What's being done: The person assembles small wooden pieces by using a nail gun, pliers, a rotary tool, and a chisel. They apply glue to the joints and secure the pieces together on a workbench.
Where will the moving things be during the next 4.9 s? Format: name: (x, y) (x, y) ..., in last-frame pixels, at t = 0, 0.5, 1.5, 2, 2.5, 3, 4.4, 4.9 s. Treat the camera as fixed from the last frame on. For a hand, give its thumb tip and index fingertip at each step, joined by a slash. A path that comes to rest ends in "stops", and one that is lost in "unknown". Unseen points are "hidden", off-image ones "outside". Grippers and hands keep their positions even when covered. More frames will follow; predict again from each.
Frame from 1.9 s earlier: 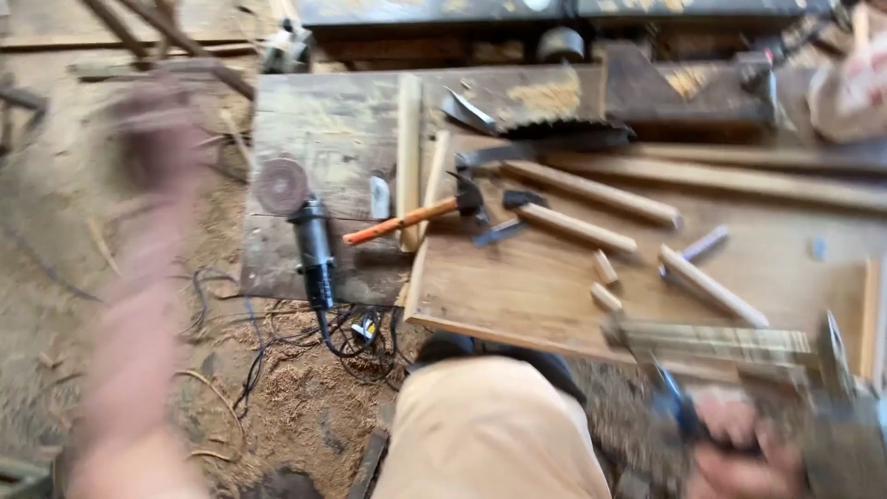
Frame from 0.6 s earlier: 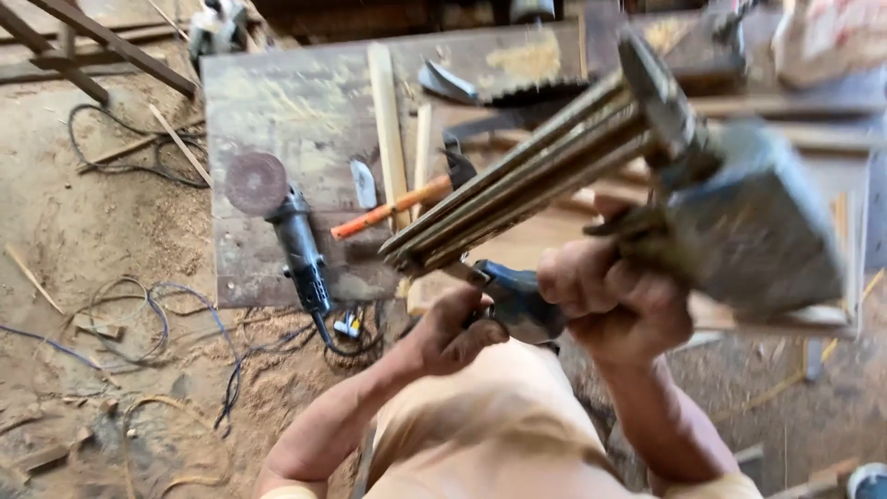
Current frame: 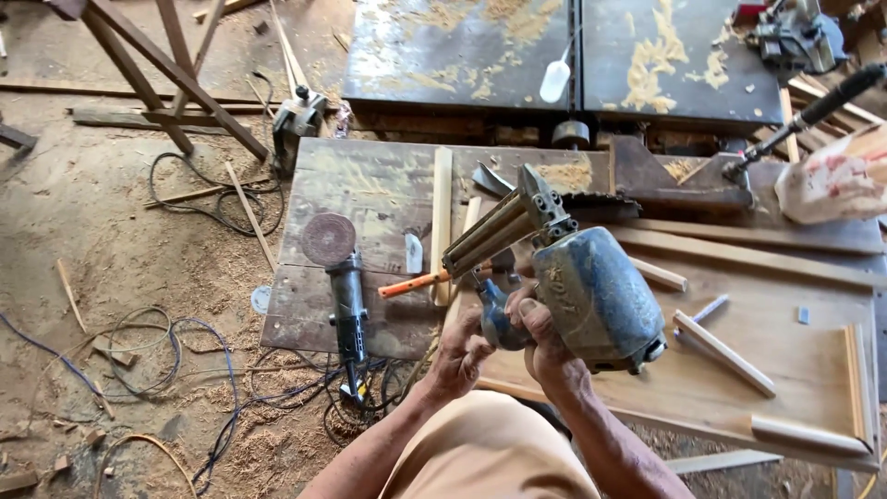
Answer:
blue pneumatic nail gun: (554, 277) (546, 268) (517, 294) (304, 227) (425, 180) (423, 190) stops
small mitred wooden piece: (632, 358) (632, 358) (632, 358) (632, 358) (632, 358) (627, 356) (668, 360) (643, 339)
medium rounded wooden strip: (654, 273) (654, 273) (654, 273) (654, 273) (654, 273) (654, 273) (614, 283) (598, 281)
yellow air hose: (420, 363) (414, 366) hidden hidden (308, 193) stops
left hand: (496, 345)/(503, 328) (480, 341)/(493, 320) (486, 382)/(460, 328) (301, 273)/(283, 257) (391, 201)/(406, 189) (487, 238)/(493, 235) (618, 295)/(630, 281) (669, 314)/(672, 319)
right hand: (518, 303)/(499, 298) (509, 301)/(512, 312) (493, 322)/(498, 294) (443, 401)/(428, 362) (592, 403)/(593, 384) (616, 365)/(630, 354) (654, 371)/(666, 353) (688, 337)/(700, 327)

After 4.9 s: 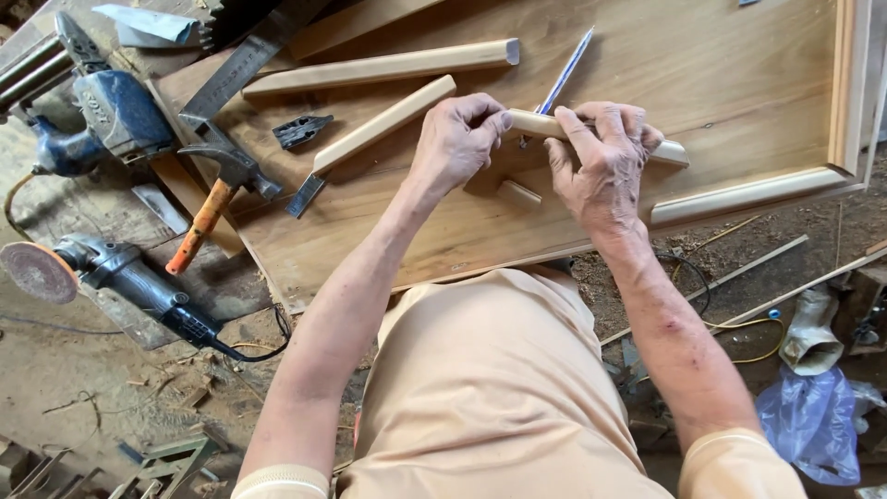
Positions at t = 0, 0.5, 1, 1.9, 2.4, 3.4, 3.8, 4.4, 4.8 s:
orange-handled claw hammer: (211, 208) (211, 208) (211, 208) (211, 208) (216, 243) (178, 269) stops
small mitred wooden piece: (474, 186) (435, 172) (441, 232) (467, 225) (402, 276) (356, 307) (352, 326) (362, 315) (404, 288)
rounded wooden strip with a mitred end: (589, 136) (577, 148) (537, 236) (506, 227) stops
left hand: (508, 118)/(513, 126) (470, 187)/(459, 173) (457, 244)/(446, 217) (257, 184)/(257, 186) (248, 219)/(231, 198) (320, 317)/(319, 314) (337, 325)/(337, 320) (354, 308)/(355, 309) (241, 264)/(248, 263)
right hand: (549, 137)/(561, 113) (556, 154)/(556, 128) (491, 245)/(486, 208) (453, 227)/(445, 205) (404, 272)/(389, 269) (353, 313)/(334, 276) (371, 315)/(344, 273) (376, 310)/(350, 285) (395, 296)/(378, 268)

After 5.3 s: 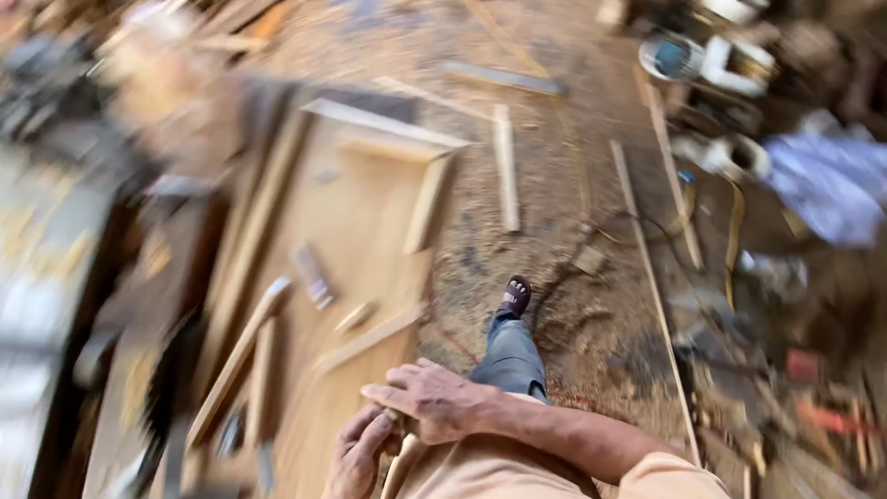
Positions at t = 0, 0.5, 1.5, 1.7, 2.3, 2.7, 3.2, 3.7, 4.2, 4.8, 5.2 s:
metal locking pliers: hidden hidden hidden hidden hidden (700, 113) (847, 26) outside outside (702, 65) (663, 134)
small mitred wooden piece: (395, 414) (630, 221) hidden hidden hidden hidden hidden hidden hidden (629, 86) (584, 145)
left hand: (391, 415)/(397, 429) (623, 224)/(608, 235) (860, 12)/(850, 24) (767, 86)/(754, 95) (692, 116)/(688, 119) (709, 103)/(723, 116) outside outside outside (773, 12)/(750, 26) (754, 107)/(721, 113)
right hand: (400, 420)/(366, 388) (623, 221)/(625, 223) (799, 44)/(793, 37) (759, 111)/(748, 122) unknown

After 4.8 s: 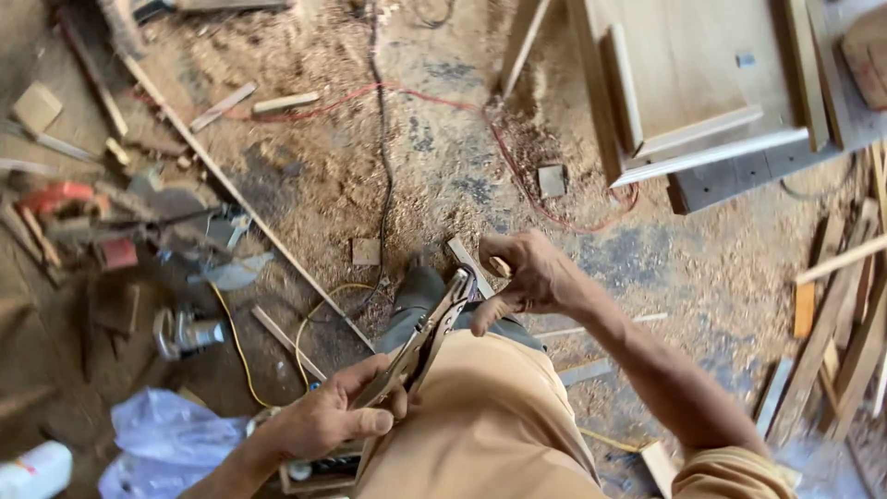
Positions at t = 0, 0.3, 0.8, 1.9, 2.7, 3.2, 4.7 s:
metal locking pliers: (427, 340) (437, 209) (434, 88) outside (533, 11) (529, 17) outside
small mitred wooden piece: (496, 263) (508, 178) (510, 94) hidden hidden (610, 7) hidden
left hand: (390, 422)/(401, 407) (366, 257)/(389, 260) (353, 93)/(375, 127) outside outside outside outside
right hand: (482, 332)/(505, 282) (481, 222)/(526, 172) (473, 110)/(529, 77) outside outside outside outside

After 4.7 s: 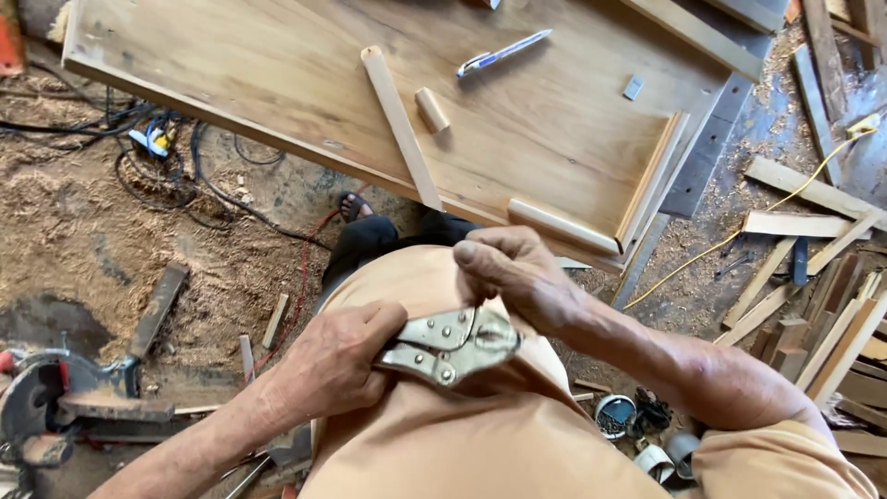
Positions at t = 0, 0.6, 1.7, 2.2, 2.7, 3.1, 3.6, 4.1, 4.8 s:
metal locking pliers: (446, 347) (419, 228) (469, 155) (339, 253) (321, 336) (342, 286) (361, 271) (373, 291) (369, 297)
small mitred wooden piece: hidden (471, 171) (499, 52) (499, 52) (399, 38) (380, 157) (397, 181) (412, 205) (410, 216)
left hand: (384, 361)/(385, 341) (394, 277)/(394, 275) (491, 196)/(486, 218) (307, 322)/(327, 311) (288, 398)/(295, 412) (304, 336)/(326, 343) (319, 319)/(335, 330) (350, 314)/(330, 336) (346, 315)/(321, 346)
right hand: (459, 252)/(463, 293) (450, 285)/(461, 144) (437, 251)/(446, 195) (529, 111)/(528, 84) (421, 51)/(422, 44) (400, 172)/(363, 154) (412, 200)/(390, 187) (430, 223)/(421, 223) (422, 229)/(423, 226)

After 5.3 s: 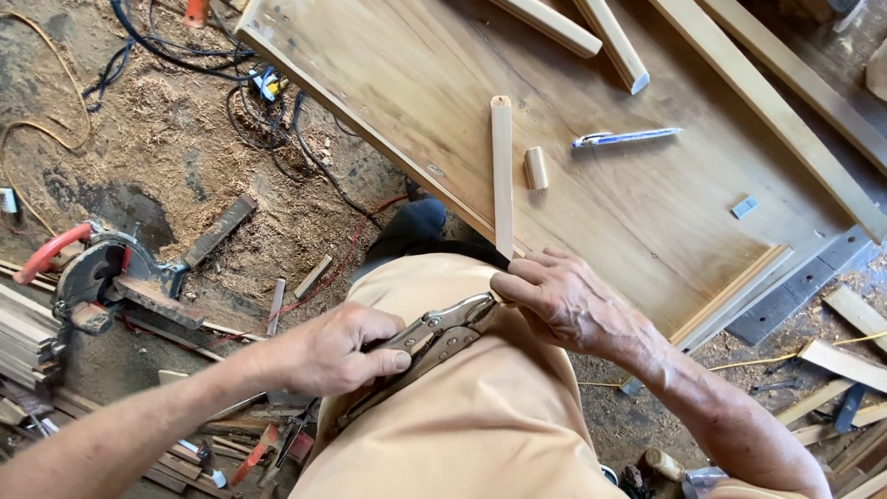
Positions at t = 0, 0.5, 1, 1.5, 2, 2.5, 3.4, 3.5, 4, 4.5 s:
metal locking pliers: (437, 340) (443, 332) (439, 318) (448, 324) (473, 363) (505, 424) (475, 346) (474, 345) (494, 344) (512, 355)
small mitred wooden piece: (499, 297) (504, 290) (495, 272) (512, 290) hidden hidden (626, 370) (621, 365) (652, 356) (612, 337)
left hand: (411, 349)/(379, 369) (420, 355)/(388, 357) (419, 334)/(387, 346) (419, 350)/(409, 349) (422, 407)/(479, 357) (454, 462)/(495, 418) (435, 406)/(427, 385) (434, 406)/(418, 392) (447, 396)/(429, 386) (465, 408)/(475, 397)
right hand: (499, 303)/(501, 296) (516, 312)/(520, 302) (495, 301)/(484, 270) (513, 310)/(504, 301) (565, 407)/(546, 344) (550, 483)/(529, 423) (525, 390)/(541, 351) (521, 383)/(537, 349) (562, 384)/(571, 343) (543, 369)/(582, 316)

